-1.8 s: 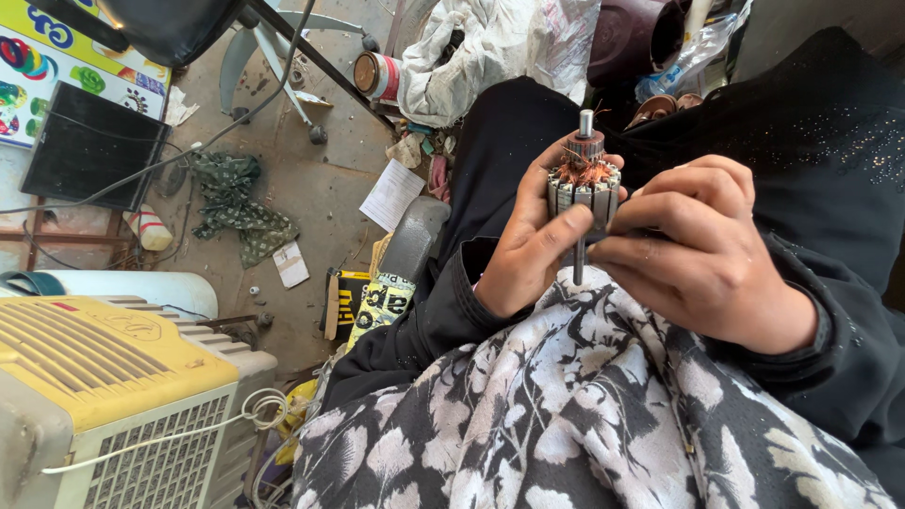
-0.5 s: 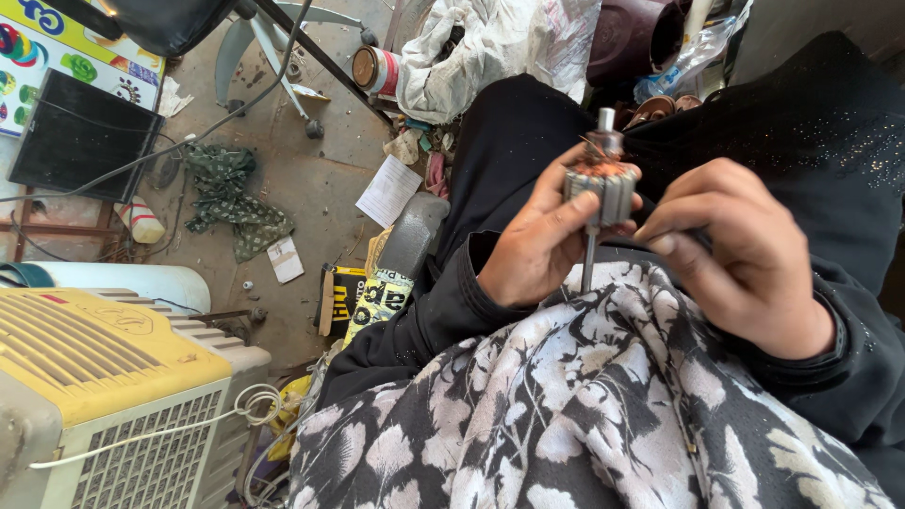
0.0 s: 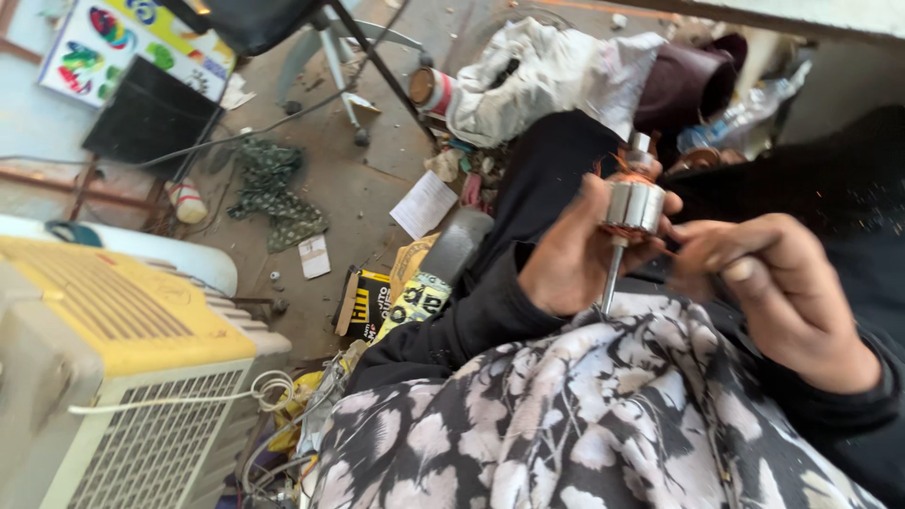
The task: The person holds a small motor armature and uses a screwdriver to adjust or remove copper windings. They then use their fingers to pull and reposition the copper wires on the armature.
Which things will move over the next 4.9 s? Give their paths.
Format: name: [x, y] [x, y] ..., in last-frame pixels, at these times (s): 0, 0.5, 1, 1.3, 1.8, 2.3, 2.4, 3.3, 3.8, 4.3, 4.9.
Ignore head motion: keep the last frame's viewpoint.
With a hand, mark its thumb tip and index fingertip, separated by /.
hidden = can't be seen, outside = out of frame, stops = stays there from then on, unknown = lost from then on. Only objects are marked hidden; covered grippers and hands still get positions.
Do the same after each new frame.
small motor armature with copper windings: [632, 206] [613, 219] [637, 235] [646, 231] [631, 213] [627, 191] [611, 187] [599, 196] [637, 238] [664, 246] [655, 241]
thin copper wire strand: hidden [714, 230] [692, 226] [674, 242] [641, 254] [628, 245] [624, 243] [661, 222] hidden hidden hidden
left hand: [598, 184]/[646, 177] [599, 205]/[650, 202] [632, 229]/[661, 198] [632, 225]/[660, 191] [613, 206]/[632, 177] [605, 188]/[629, 165] [572, 181]/[611, 170] [558, 171]/[628, 169] [612, 197]/[664, 203] [649, 237]/[675, 208] [654, 238]/[675, 204]
right hand: [735, 255]/[720, 253] [786, 213]/[780, 209] [707, 237]/[712, 218] [684, 254]/[689, 239] [650, 272]/[653, 258] [671, 265]/[661, 268] [646, 291]/[644, 291] [666, 272]/[678, 261] [705, 218]/[714, 208] [755, 200]/[755, 199] [738, 220]/[747, 231]

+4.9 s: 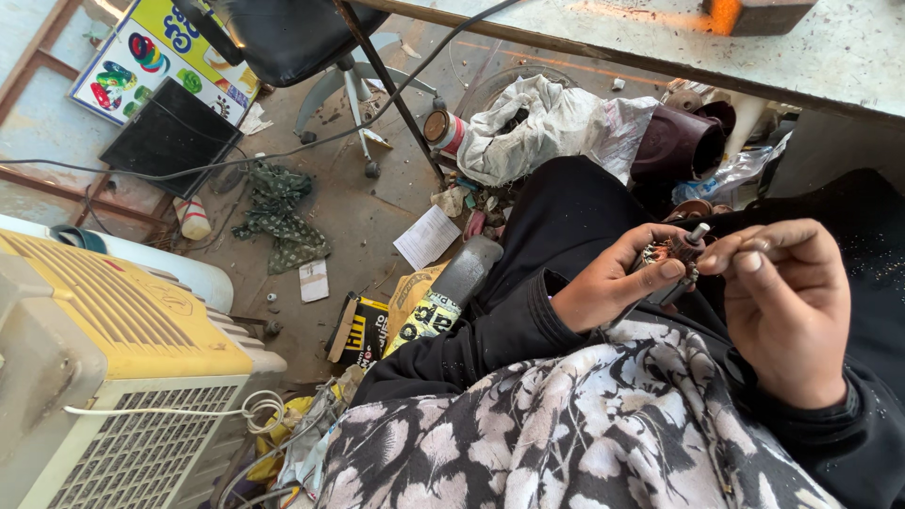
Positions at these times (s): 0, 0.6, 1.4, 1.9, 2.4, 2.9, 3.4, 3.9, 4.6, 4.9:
small motor armature with copper windings: [669, 270] [648, 258] [653, 268] [667, 265] [644, 276] [643, 270] [635, 264] [640, 268] [650, 275] [658, 260]
thin copper wire strand: hidden [692, 237] hidden hidden hidden [688, 253] [761, 231] hidden hidden [734, 312]
left hand: [669, 267]/[688, 238] [646, 241]/[663, 221] [653, 255]/[672, 237] [691, 293]/[693, 248] [649, 249]/[672, 246] [653, 253]/[668, 245] [642, 243]/[658, 238] [649, 249]/[659, 239] [648, 238]/[674, 241] [670, 251]/[674, 241]
right hand: [751, 255]/[758, 266] [727, 242]/[752, 240] [693, 277]/[703, 268] [709, 275]/[717, 293] [693, 274]/[708, 270] [702, 261]/[704, 241] [889, 222]/[871, 224] [695, 270]/[705, 209] [811, 230]/[781, 263] [743, 277]/[723, 291]

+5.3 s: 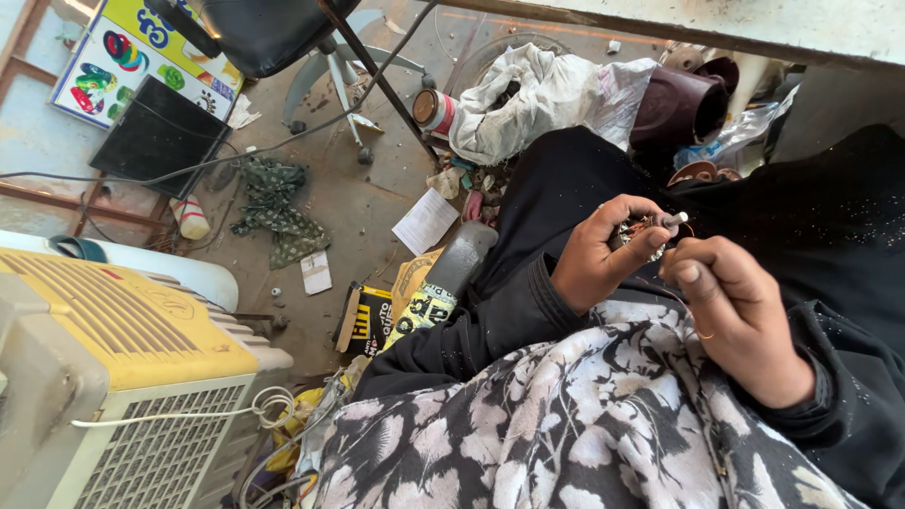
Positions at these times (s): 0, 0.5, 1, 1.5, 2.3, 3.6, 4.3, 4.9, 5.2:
small motor armature with copper windings: [641, 239] [585, 217] [610, 236] [605, 235] [587, 236] [589, 230] [615, 255] [608, 246] [604, 262]
thin copper wire strand: [693, 314] [800, 279] hidden hidden hidden hidden hidden hidden hidden
left hand: [663, 239]/[660, 218] [567, 180]/[594, 188] [625, 229]/[629, 211] [625, 229]/[625, 212] [602, 224]/[601, 215] [576, 203]/[599, 196] [589, 218]/[627, 205] [568, 216]/[612, 199] [561, 220]/[615, 224]
right hand: [688, 269]/[673, 269] [830, 267]/[822, 256] [703, 200]/[692, 183] [737, 161]/[763, 145] outside [805, 77]/[816, 51] [647, 256]/[648, 238] [616, 285]/[636, 226] [636, 288]/[652, 236]

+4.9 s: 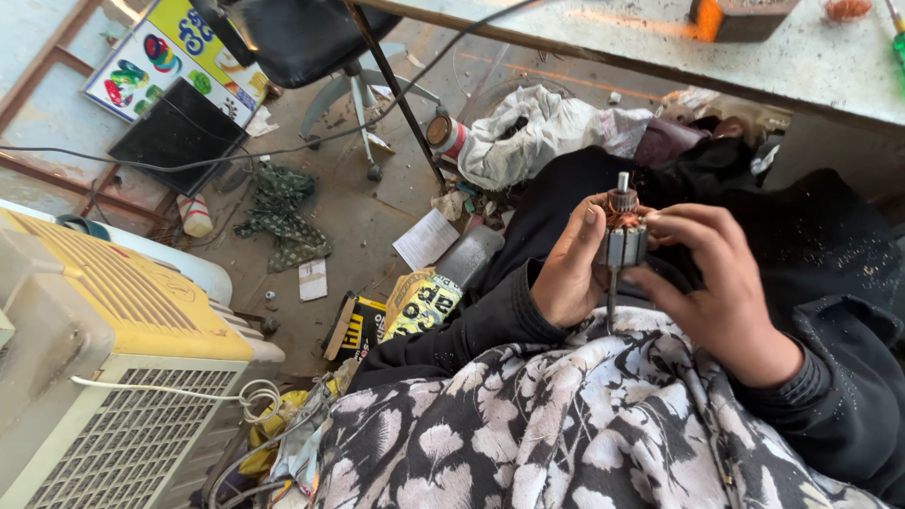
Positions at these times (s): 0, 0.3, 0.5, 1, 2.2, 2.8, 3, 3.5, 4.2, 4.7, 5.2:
left hand: [587, 208]/[628, 199] [581, 209]/[630, 219] [592, 213]/[638, 224] [614, 232]/[643, 216] [653, 269]/[638, 199] [642, 265]/[630, 195] [640, 264]/[628, 197] [636, 265]/[620, 197] [638, 272]/[617, 196] [631, 260]/[617, 192] [631, 262]/[618, 193]
right hand: [626, 273]/[650, 216] [644, 278]/[664, 228] [654, 278]/[664, 237] [656, 261]/[649, 234] [680, 236]/[683, 221] [643, 247]/[645, 228] [647, 245]/[656, 228] [640, 247]/[650, 230] [638, 257]/[647, 242] [661, 247]/[657, 212] [657, 250]/[651, 242]

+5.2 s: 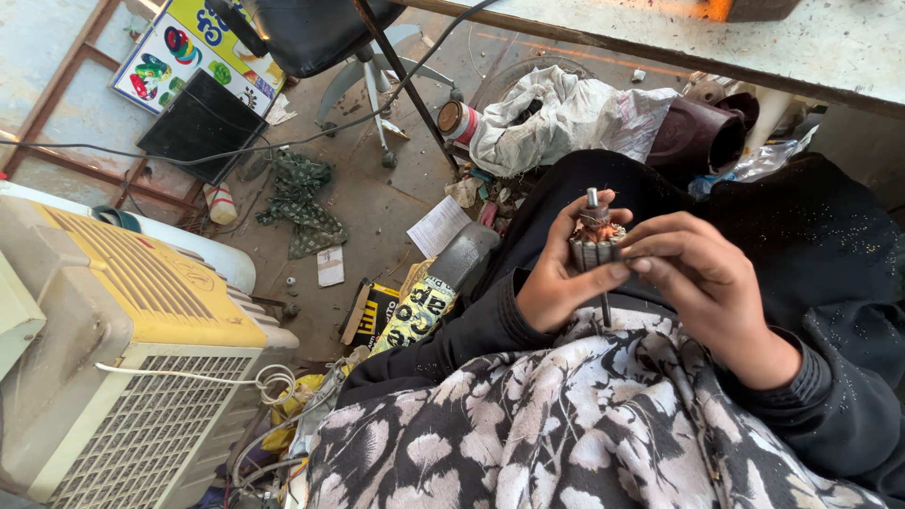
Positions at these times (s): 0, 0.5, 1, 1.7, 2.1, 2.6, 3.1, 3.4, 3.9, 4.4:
small motor armature with copper windings: [598, 249] [610, 259] [591, 248] [605, 260] [596, 248] [605, 257] [607, 253] [605, 253] [607, 263] [619, 262]
left hand: [618, 271]/[605, 198] [622, 277]/[622, 216] [602, 264]/[596, 204] [613, 270]/[616, 215] [603, 259]/[600, 199] [601, 255]/[615, 202] [629, 290]/[618, 208] [631, 290]/[616, 207] [631, 297]/[630, 208] [626, 300]/[630, 212]
right hand: [642, 260]/[635, 252] [695, 234]/[690, 229] [638, 265]/[635, 244] [649, 245]/[650, 245] [642, 257]/[641, 257] [661, 238]/[660, 234] [656, 237]/[665, 230] [649, 267]/[643, 246] [650, 265]/[651, 250] [685, 244]/[687, 236]

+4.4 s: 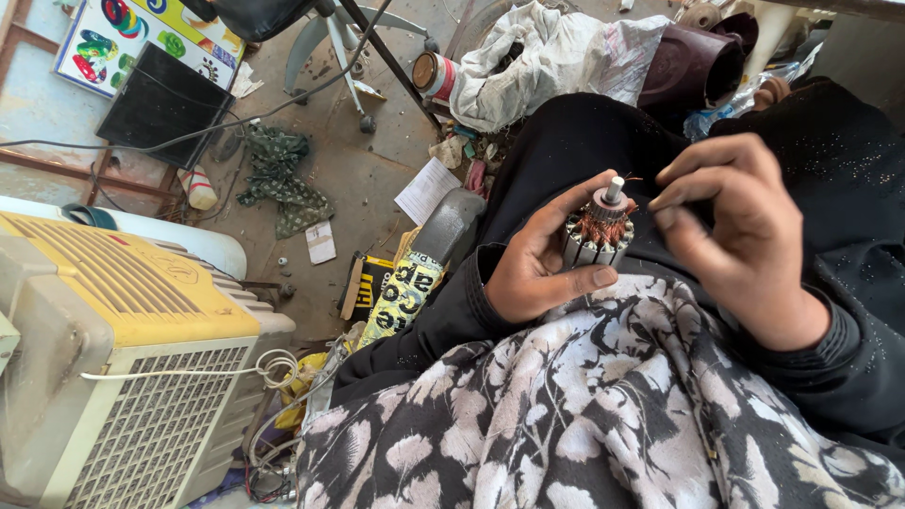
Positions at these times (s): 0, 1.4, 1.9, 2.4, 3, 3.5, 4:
small motor armature with copper windings: [597, 236] [582, 250] [567, 235] [575, 252] [590, 235] stops
left hand: [607, 277]/[605, 179] [613, 291]/[600, 177] [607, 263]/[571, 165] [617, 285]/[582, 170] [588, 264]/[602, 203] [600, 268]/[592, 195] [608, 270]/[600, 196]
right hand: [666, 212]/[666, 204] [635, 255]/[612, 224] [609, 249]/[619, 217] [601, 263]/[602, 217] [624, 236]/[655, 197] [620, 241]/[625, 219] [631, 241]/[634, 225]

